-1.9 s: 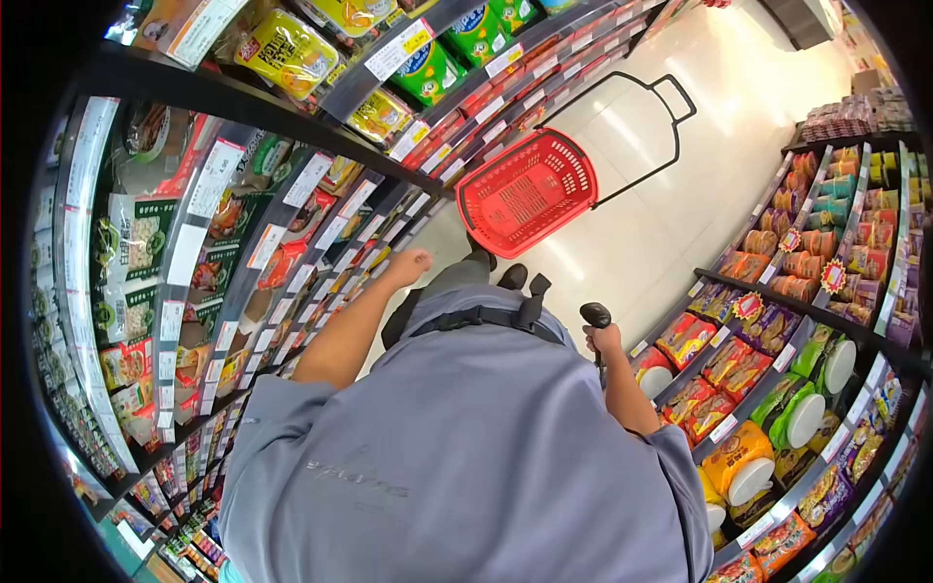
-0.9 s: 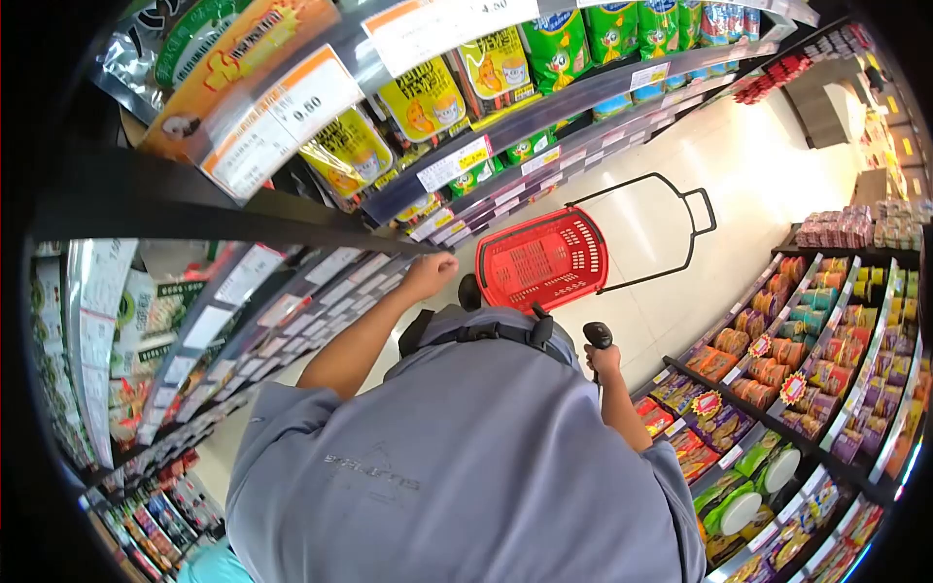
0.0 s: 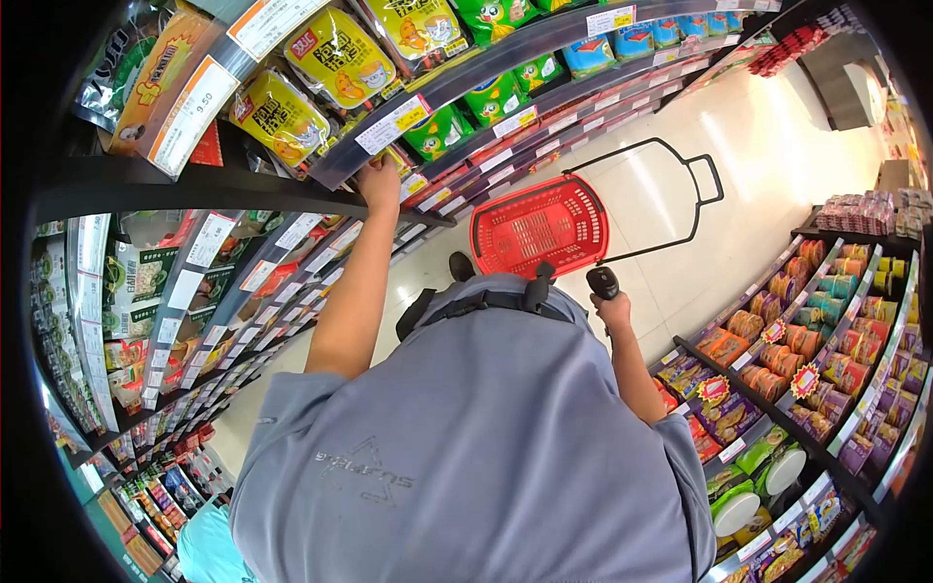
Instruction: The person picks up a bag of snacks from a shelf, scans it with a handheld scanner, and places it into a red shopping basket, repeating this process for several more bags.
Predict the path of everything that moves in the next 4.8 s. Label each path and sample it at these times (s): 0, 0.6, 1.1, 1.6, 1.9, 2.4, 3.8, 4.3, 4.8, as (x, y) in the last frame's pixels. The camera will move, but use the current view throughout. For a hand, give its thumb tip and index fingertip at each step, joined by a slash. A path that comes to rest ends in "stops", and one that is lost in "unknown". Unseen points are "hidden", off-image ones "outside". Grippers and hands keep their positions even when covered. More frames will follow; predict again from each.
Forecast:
black handheld barcode scanner: (602, 283) (578, 255) (571, 254) (568, 254) (571, 250) (548, 263) (577, 338) (590, 326) (633, 257)
green snack bag: (436, 131) (436, 131) (440, 135) (435, 138) (443, 161) (462, 183) (562, 224) stops
left hand: (388, 151)/(381, 150) (423, 122)/(410, 112) (431, 124)/(426, 111) (396, 114)/(395, 110) (401, 147)/(415, 134) (489, 161)/(489, 173) (563, 228)/(557, 229) (529, 253)/(529, 256) (503, 173)/(503, 169)
right hand: (591, 297)/(598, 301) (567, 268)/(581, 266) (561, 268)/(575, 262) (559, 268)/(572, 256) (561, 265)/(575, 253) (534, 290)/(537, 273) (565, 338)/(570, 337) (579, 331)/(586, 328) (632, 271)/(637, 261)

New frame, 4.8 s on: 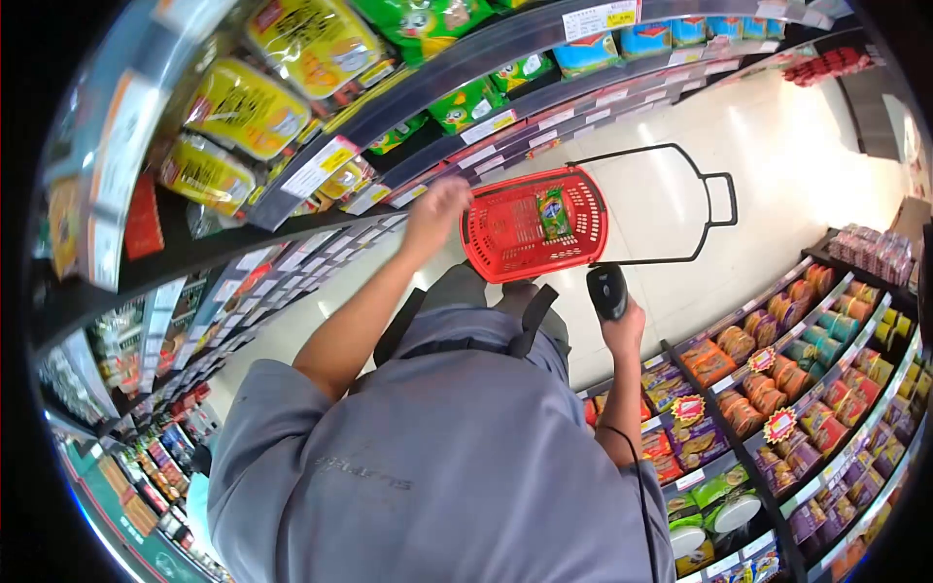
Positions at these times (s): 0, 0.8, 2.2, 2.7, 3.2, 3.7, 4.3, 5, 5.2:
black handheld barcode scanner: (606, 291) (585, 296) (562, 334) (580, 358) (581, 343) (589, 269) (584, 284) (576, 290) (578, 289)
green snack bag: (466, 105) (484, 89) (522, 227) (561, 214) stops
yellow and clear snack pack: (344, 178) (344, 178) (344, 178) (344, 178) (344, 178) (350, 176) (357, 173) (368, 170) (369, 193)
left hand: (463, 195)/(466, 187) (477, 103)/(454, 78) (522, 224)/(523, 222) (560, 211)/(558, 212) (523, 244)/(522, 247) (400, 178)/(398, 172) (342, 145)/(318, 141) (336, 150)/(328, 145) (327, 180)/(328, 170)
right hand: (603, 307)/(611, 297) (586, 314)/(594, 296) (545, 341)/(548, 341) (564, 354)/(570, 355) (563, 343)/(570, 340) (568, 275)/(576, 275) (564, 300)/(575, 285) (558, 309)/(567, 295) (558, 307)/(567, 294)

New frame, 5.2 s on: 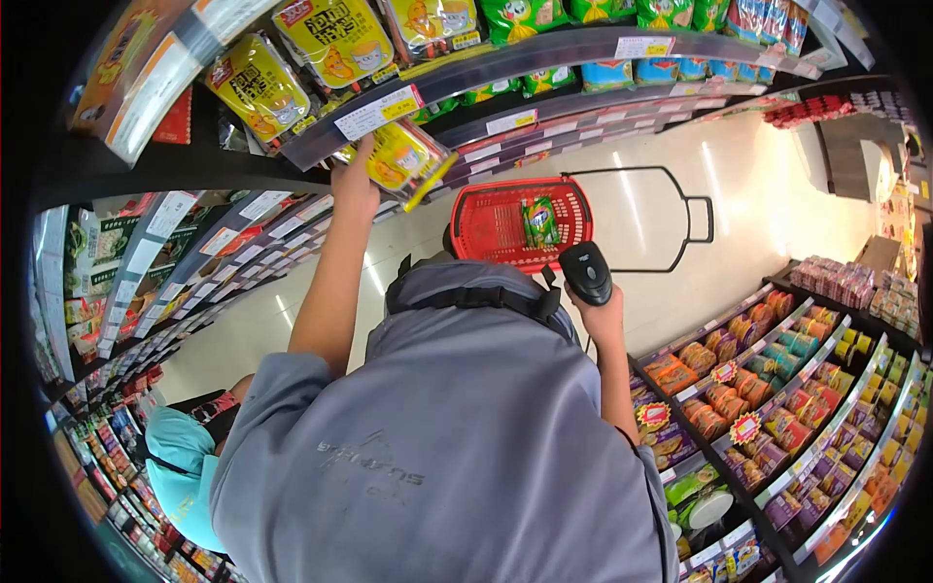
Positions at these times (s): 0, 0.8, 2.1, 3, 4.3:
black handheld barcode scanner: (586, 273) (562, 296) (563, 319) (548, 322) (575, 299)
yellow and clear snack pack: (399, 159) (511, 196) (510, 228) stops
green snack bag: (433, 109) hidden hidden hidden (417, 134)
left hand: (360, 138)/(357, 131) (544, 185)/(536, 197) (512, 225)/(510, 224) (500, 243)/(498, 247) (379, 98)/(395, 96)
right hand: (567, 288)/(575, 276) (543, 316)/(547, 305) (549, 320)/(555, 315) (532, 325)/(539, 318) (553, 313)/(560, 303)

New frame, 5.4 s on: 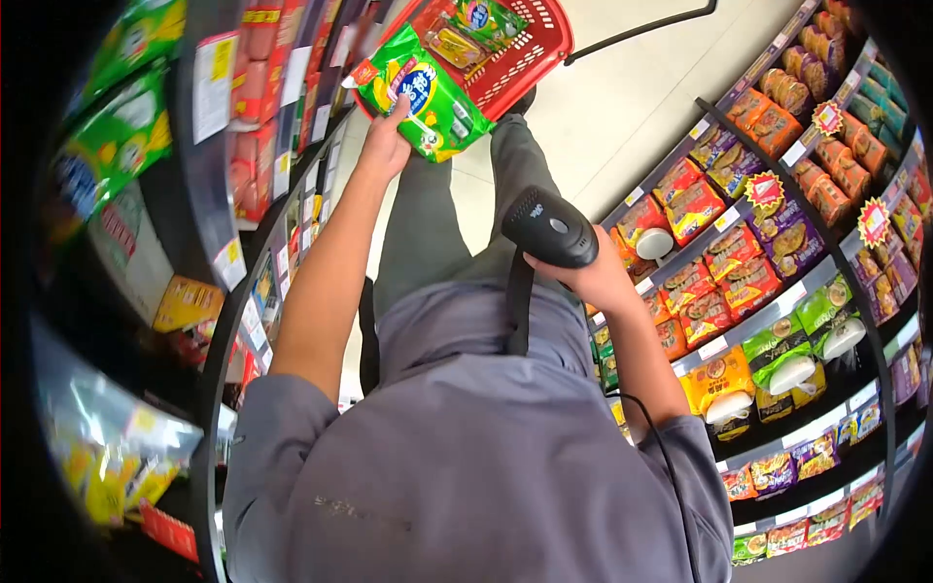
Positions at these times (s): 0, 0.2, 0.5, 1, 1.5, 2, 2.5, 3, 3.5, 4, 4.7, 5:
black handheld barcode scanner: (550, 229) (562, 198) (549, 205) (552, 200) (584, 263) (597, 359) (555, 376) (413, 426) (518, 335) (554, 223) (590, 129) (624, 130)
green snack bag: (420, 93) (442, 78) (458, 53) (462, 37) stops
green snack bag: (127, 142) (127, 142) (127, 142) (127, 142) (127, 142) (153, 104) (186, 238) (221, 341) (226, 313) (284, 191) (466, 53) (493, 1)
left hand: (404, 93)/(413, 84) (432, 72)/(437, 70) (452, 48)/(453, 47) (443, 70)/(453, 85) (240, 171)/(259, 150) (89, 152)/(100, 131) (144, 279)/(153, 216) (196, 340)/(227, 331) (214, 275)/(254, 262) (273, 150)/(313, 128) (451, 48)/(458, 52) (485, 1)/(482, 7)
right hand: (533, 264)/(532, 238) (542, 219)/(546, 197) (528, 224)/(543, 201) (523, 224)/(530, 206) (547, 317)/(549, 274) (548, 389)/(560, 358) (505, 397)/(519, 362) (417, 447)/(397, 404) (548, 403)/(506, 322) (553, 307)/(545, 256) (582, 158)/(579, 140) (611, 146)/(614, 133)

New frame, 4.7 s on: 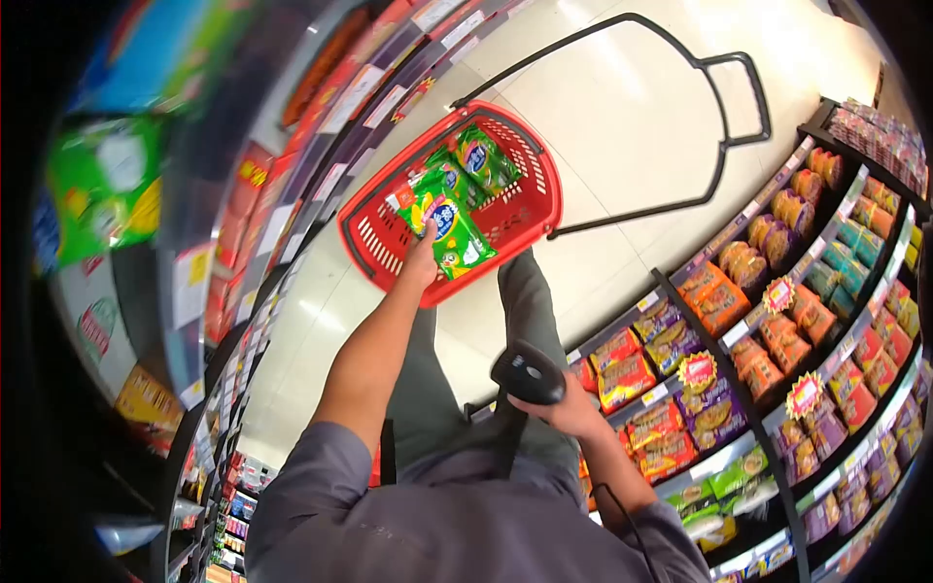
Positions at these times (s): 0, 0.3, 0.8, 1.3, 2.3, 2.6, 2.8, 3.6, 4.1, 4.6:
black handheld barcode scanner: (528, 375) (564, 354) (571, 410) (553, 548) outside (450, 520) (508, 470) (526, 346) (524, 386) (602, 490)
green snack bag: (442, 223) (484, 161) stops
green snack bag: (102, 189) (102, 189) (102, 189) (102, 189) (232, 490) (274, 428) (360, 321) (419, 210) (425, 203) (425, 203)
left hand: (429, 219)/(435, 218) (476, 164)/(472, 165) (470, 278)/(479, 276) (124, 195)/(126, 184) (216, 490)/(247, 496) (277, 413)/(303, 419) (328, 311)/(366, 301) (414, 209)/(411, 209) (431, 259)/(429, 259) (325, 347)/(333, 321)
right hand: (513, 405)/(516, 380) (547, 370)/(554, 356) (550, 439)/(561, 430) (529, 557)/(541, 553) outside/(435, 578) (454, 546)/(446, 521) (500, 502)/(502, 473) (518, 363)/(522, 342) (513, 412)/(515, 391) (580, 521)/(584, 493)

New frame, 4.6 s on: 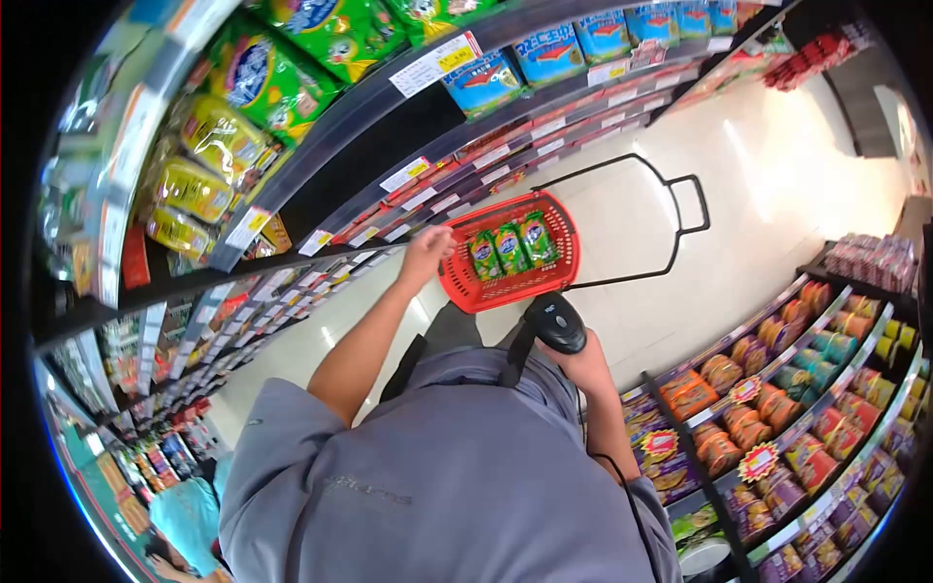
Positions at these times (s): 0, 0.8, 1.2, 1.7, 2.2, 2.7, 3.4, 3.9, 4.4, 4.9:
black handheld barcode scanner: (555, 324) (557, 324) (537, 326) (528, 326) (508, 314) (510, 319) (554, 335) (540, 337) (539, 335) (562, 333)
orange and blue snack bag: (483, 83) (483, 83) (483, 83) (470, 118) (426, 218) (446, 229) (488, 265) (493, 255) stops
left hand: (446, 234)/(451, 231) (447, 187)/(453, 183) (455, 68)/(449, 62) (420, 89)/(433, 81) (441, 206)/(452, 219) (469, 226)/(477, 242) (477, 253)/(490, 264) (485, 247)/(492, 256) (482, 264)/(478, 268) (490, 251)/(493, 255)
right hand: (539, 346)/(545, 333) (548, 353)/(553, 334) (515, 352)/(525, 334) (501, 347)/(514, 332) (484, 338)/(493, 333) (494, 340)/(501, 331) (541, 344)/(543, 340) (530, 340)/(534, 338) (525, 341)/(532, 336) (546, 347)/(556, 351)

